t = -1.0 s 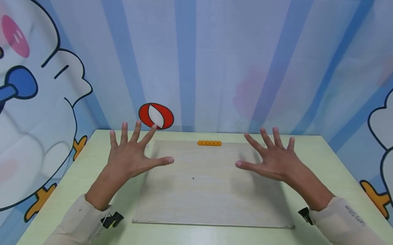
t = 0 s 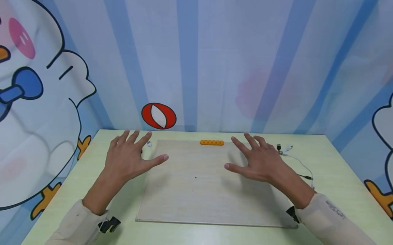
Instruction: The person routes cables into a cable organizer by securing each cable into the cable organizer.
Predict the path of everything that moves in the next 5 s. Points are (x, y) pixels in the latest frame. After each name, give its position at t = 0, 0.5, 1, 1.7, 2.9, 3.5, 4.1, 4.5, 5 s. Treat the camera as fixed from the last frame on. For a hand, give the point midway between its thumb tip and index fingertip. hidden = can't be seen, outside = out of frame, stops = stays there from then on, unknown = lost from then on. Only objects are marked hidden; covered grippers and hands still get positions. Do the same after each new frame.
left hand: (159, 143) (154, 145) (149, 148) (140, 153) (123, 162) (119, 162) (115, 166) (115, 170) (115, 171)
right hand: (227, 149) (223, 149) (216, 150) (204, 153) (187, 159) (176, 161) (168, 159) (161, 158) (154, 160)

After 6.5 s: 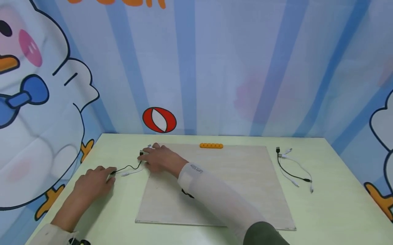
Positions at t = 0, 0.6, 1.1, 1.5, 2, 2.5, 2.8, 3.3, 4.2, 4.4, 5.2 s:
short black USB cable: (131, 167) (136, 164) (136, 166) (131, 166) (133, 161) (140, 160) (148, 162) (158, 159) (171, 159) (175, 159) (186, 160)
left hand: (120, 171) (121, 171) (124, 171) (122, 171) (121, 169) (131, 171) (141, 174) (150, 173) (163, 171) (165, 171) (176, 172)
right hand: (146, 159) (151, 156) (152, 155) (148, 153) (154, 147) (161, 146) (166, 147) (174, 144) (186, 144) (188, 144) (197, 145)

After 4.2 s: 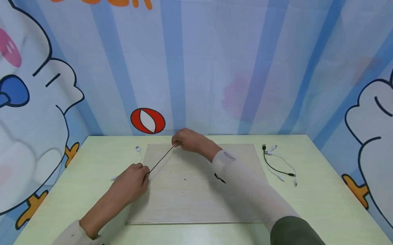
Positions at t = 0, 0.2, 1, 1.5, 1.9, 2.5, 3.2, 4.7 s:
short black USB cable: (161, 160) (164, 159) (175, 160) (179, 161) (181, 161) (187, 158) (192, 156) (193, 157)
left hand: (152, 172) (155, 172) (166, 173) (167, 172) (170, 173) (178, 172) (186, 172) (191, 174)
right hand: (176, 144) (178, 144) (186, 145) (191, 146) (193, 145) (195, 138) (193, 138) (191, 139)

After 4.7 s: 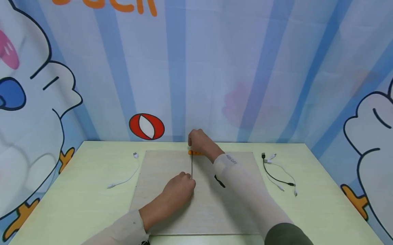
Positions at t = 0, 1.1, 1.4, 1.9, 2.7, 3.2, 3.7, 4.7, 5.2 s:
short black USB cable: (192, 164) (190, 163) (193, 164) (194, 165) (196, 166) (198, 169) (197, 165) stops
left hand: (190, 181) (189, 181) (189, 182) (187, 182) (185, 180) (183, 182) (173, 178) (146, 178) (135, 179)
right hand: (190, 145) (190, 146) (190, 146) (192, 145) (195, 142) (188, 142) (183, 144) (168, 150) (161, 151)

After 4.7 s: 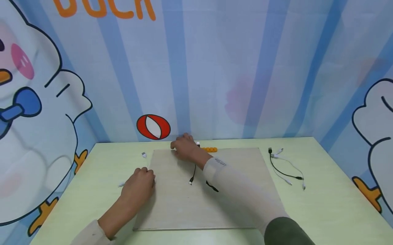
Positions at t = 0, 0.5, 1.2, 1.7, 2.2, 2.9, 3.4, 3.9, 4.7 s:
short white USB cable: (147, 164) (147, 164) (147, 164) (147, 164) (145, 170) stops
left hand: (154, 176) (143, 177) (133, 178) (133, 180) (131, 182) stops
right hand: (174, 148) (168, 150) (163, 152) (156, 151) (150, 150) (149, 150) (148, 154) stops

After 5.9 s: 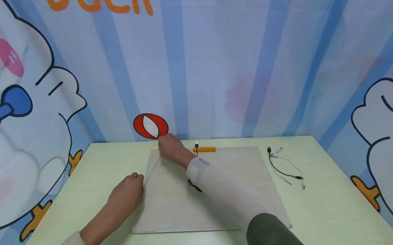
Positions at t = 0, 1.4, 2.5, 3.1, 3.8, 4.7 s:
short white USB cable: (152, 170) (176, 164) (193, 159) (199, 157) stops
left hand: (144, 181) (167, 178) (187, 178) (194, 177) (199, 179) (198, 178)
right hand: (164, 148) (183, 144) (193, 142) (198, 141) stops

